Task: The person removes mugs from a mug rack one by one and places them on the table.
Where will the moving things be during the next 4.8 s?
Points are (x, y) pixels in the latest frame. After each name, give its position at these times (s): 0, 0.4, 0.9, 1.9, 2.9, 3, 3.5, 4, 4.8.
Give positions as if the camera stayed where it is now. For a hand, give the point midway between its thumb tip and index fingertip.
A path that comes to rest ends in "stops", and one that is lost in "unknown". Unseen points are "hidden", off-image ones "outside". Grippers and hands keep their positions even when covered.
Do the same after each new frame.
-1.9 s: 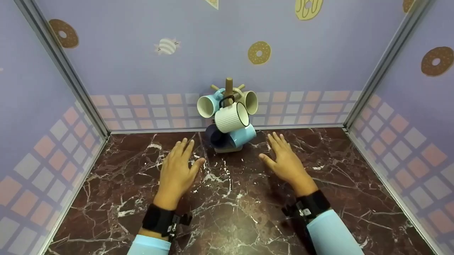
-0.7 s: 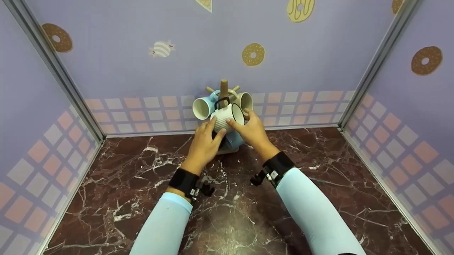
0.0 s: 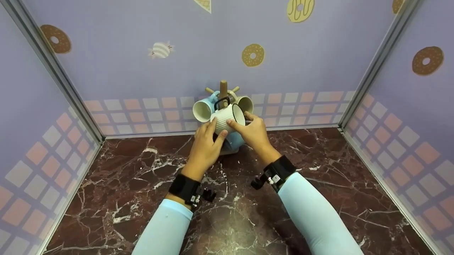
white ribbed mug with black rim: (228, 118) (229, 122) (234, 134) (236, 152) (239, 165) (239, 165) (236, 163) (209, 144) (132, 142)
left hand: (218, 121) (220, 127) (222, 142) (210, 142) (222, 168) (223, 168) (218, 163) (193, 148) (120, 149)
right hand: (235, 113) (236, 117) (239, 127) (236, 148) (235, 162) (235, 162) (235, 156) (232, 148) (201, 179)

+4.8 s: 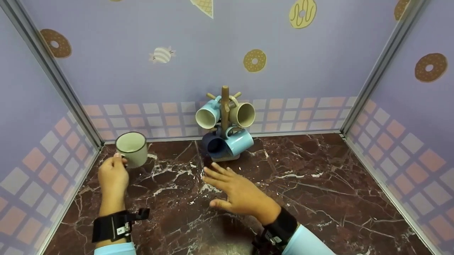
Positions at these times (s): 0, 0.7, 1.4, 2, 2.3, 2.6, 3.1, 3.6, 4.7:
white ribbed mug with black rim: (132, 149) (106, 164) (103, 169) stops
left hand: (119, 155) (95, 172) (91, 176) (88, 174) (84, 171) (93, 153) (149, 141) (180, 145) (198, 152)
right hand: (202, 187) (191, 206) (190, 209) (191, 207) (193, 204) (198, 195) (216, 173) (226, 162) (237, 113)

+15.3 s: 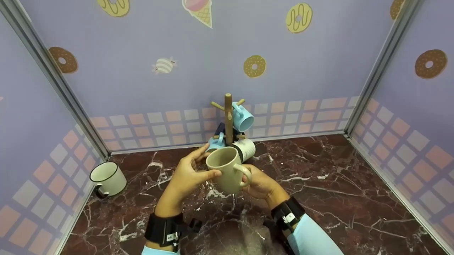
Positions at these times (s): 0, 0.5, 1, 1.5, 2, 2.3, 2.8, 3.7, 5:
beige mug: (226, 169) (230, 165) (230, 154) (232, 152) (232, 150) (231, 150) (212, 145) (155, 158) (135, 173)
left hand: (213, 155) (217, 154) (214, 152) (220, 158) (225, 162) (222, 162) (205, 158) (148, 167) (127, 180)
right hand: (229, 171) (231, 174) (228, 163) (231, 160) (230, 159) (230, 158) (231, 153) (208, 182) (197, 203)

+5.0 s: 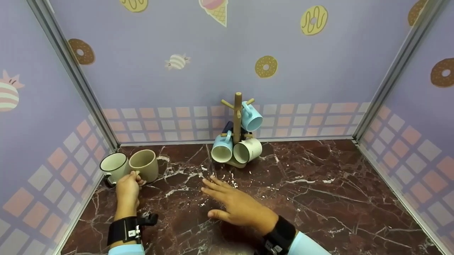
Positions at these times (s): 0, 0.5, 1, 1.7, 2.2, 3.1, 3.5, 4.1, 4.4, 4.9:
left hand: (135, 171) (133, 173) (136, 171) (136, 158) (175, 150) (220, 150) (225, 154) (226, 156) (228, 158) (233, 162)

